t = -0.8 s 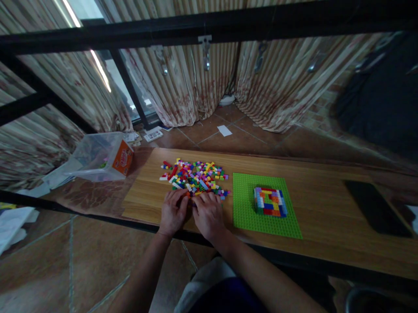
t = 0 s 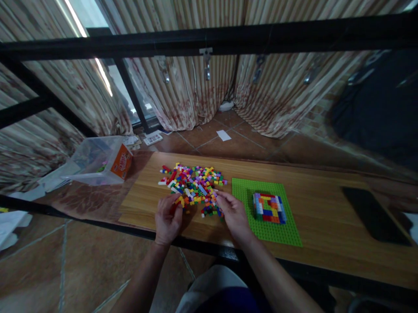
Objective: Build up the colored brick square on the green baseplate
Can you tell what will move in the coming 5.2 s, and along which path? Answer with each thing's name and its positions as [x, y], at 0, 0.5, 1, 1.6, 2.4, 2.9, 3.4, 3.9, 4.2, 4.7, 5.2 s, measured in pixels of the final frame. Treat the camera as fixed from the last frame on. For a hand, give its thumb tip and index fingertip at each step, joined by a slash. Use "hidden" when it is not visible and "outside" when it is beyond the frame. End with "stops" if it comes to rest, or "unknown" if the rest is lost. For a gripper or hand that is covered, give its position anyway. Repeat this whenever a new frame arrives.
small lilac brick: [216, 194] [210, 204] [208, 209] hidden hidden hidden hidden [204, 210] [225, 220] [269, 239] hidden
small light purple brick: hidden hidden hidden hidden [199, 180] [200, 204] [207, 212] [208, 211] [217, 214] [271, 230] [279, 211]
left hand: [180, 204]/[181, 196] [209, 208]/[210, 200] [211, 212]/[209, 209] [202, 206]/[202, 205] [194, 204]/[200, 199] [199, 200]/[196, 198] [204, 207]/[203, 206] [206, 210]/[203, 202] [218, 213]/[212, 204] [272, 233]/[263, 217] [291, 236]/[276, 210]
right hand: [216, 196]/[212, 194] [215, 201]/[209, 209] [210, 207]/[208, 209] [219, 195]/[216, 195] [201, 180]/[198, 179] [201, 205]/[200, 208] [211, 209]/[206, 212] [213, 195]/[209, 194] [224, 217]/[218, 215] [275, 233]/[267, 226] [285, 216]/[280, 207]

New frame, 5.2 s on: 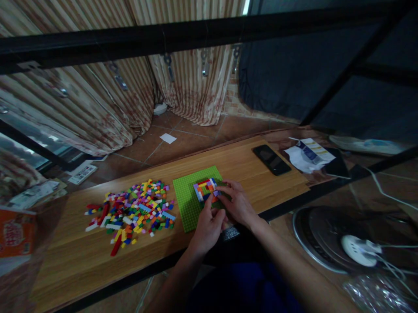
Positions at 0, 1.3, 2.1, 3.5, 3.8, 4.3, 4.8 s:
left hand: [225, 210]/[214, 193] [227, 218]/[214, 196] [155, 240]/[157, 235] [209, 194]/[211, 189] [211, 193]/[212, 194] [211, 197]/[214, 195] [203, 197]/[211, 189]
right hand: [220, 195]/[214, 190] [215, 189]/[215, 187] [231, 190]/[229, 189] [229, 191]/[224, 191] stops

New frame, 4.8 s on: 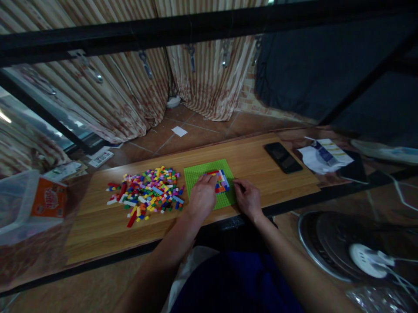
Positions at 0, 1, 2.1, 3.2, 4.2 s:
left hand: [211, 186]/[219, 179] [177, 210]/[177, 205] [224, 190]/[226, 188] [224, 190]/[225, 191] [227, 189]/[228, 193]

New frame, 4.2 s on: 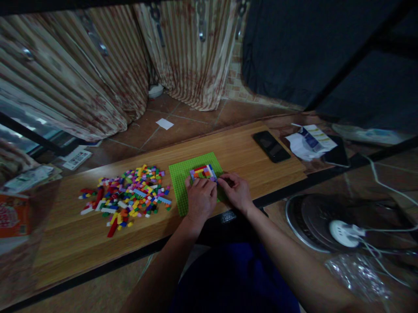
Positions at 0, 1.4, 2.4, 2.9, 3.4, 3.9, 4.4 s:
small dark blue brick: hidden hidden hidden hidden hidden [177, 198] [200, 183]
left hand: [215, 185]/[216, 189] [213, 189]/[215, 186] [166, 219]/[169, 212] [159, 205]/[159, 199] [165, 194]/[167, 194] [182, 192]/[185, 192] [203, 182]/[209, 179]

